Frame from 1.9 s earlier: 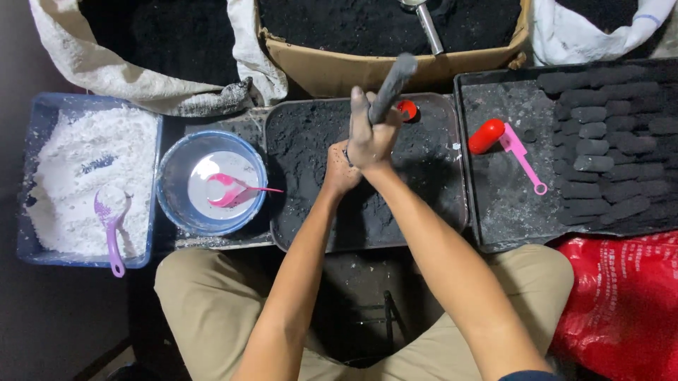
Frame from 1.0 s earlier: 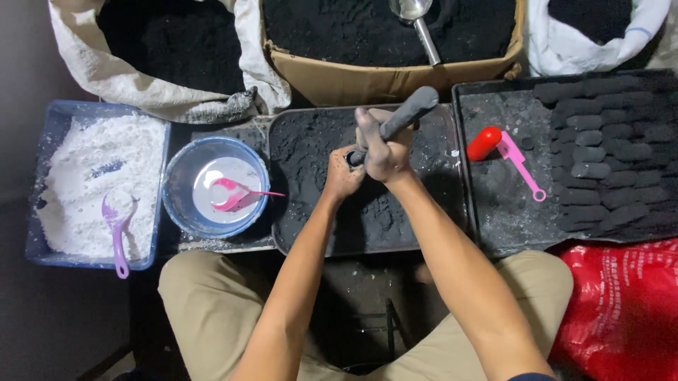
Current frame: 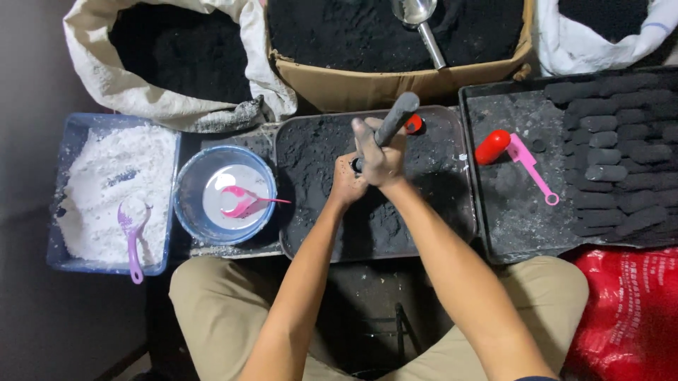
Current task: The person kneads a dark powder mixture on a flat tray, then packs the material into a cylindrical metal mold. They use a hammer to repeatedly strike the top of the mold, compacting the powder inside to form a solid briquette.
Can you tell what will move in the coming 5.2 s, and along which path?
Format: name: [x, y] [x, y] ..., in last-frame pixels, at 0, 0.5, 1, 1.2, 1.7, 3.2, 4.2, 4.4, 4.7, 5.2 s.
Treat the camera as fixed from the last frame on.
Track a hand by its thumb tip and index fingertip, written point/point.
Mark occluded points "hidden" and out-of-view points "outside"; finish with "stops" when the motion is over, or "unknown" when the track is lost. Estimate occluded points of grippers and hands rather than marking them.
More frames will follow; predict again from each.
dark gray tamping rod: [386, 129] [381, 130] [388, 127] [383, 125] [371, 136] [386, 117] [393, 138] [407, 125] [369, 135] [364, 126]
right hand: [354, 118]/[363, 157] [356, 117]/[355, 153] [355, 112]/[361, 158] [347, 116]/[361, 157] [339, 130]/[349, 164] [359, 108]/[357, 145] [368, 119]/[361, 157] [367, 111]/[377, 154] [336, 131]/[351, 166] [340, 120]/[350, 156]

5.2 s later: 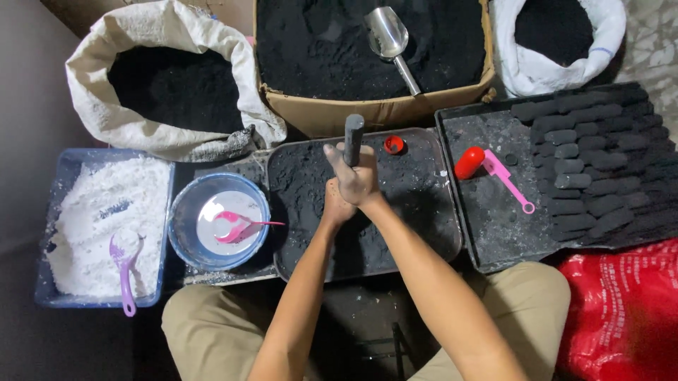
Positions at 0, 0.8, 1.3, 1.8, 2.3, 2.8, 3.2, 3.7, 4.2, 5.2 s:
dark gray tamping rod: [352, 149] [368, 165] [354, 160] [365, 145] [376, 146] [362, 142] [370, 153] [354, 145] [385, 156] [375, 147]
right hand: [330, 144]/[340, 177] [361, 155]/[359, 182] [331, 149]/[341, 181] [336, 137]/[349, 172] [343, 138]/[355, 173] [332, 133]/[349, 172] [341, 145]/[350, 180] [325, 146]/[340, 177] [362, 138]/[357, 173] [353, 138]/[351, 172]

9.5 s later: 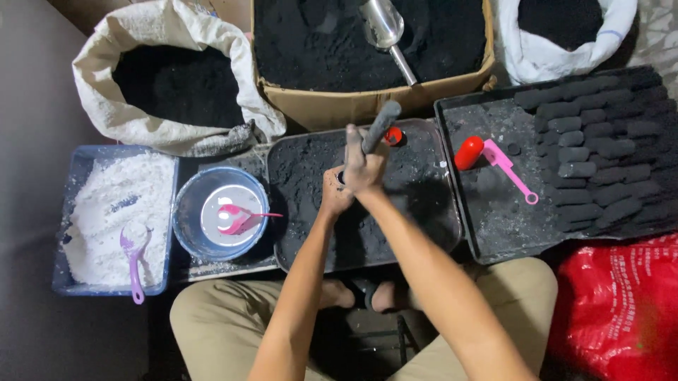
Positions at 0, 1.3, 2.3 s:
dark gray tamping rod: [372, 139] [354, 142] [365, 132]
right hand: [351, 129]/[347, 162] [327, 136]/[338, 170] [332, 133]/[347, 160]

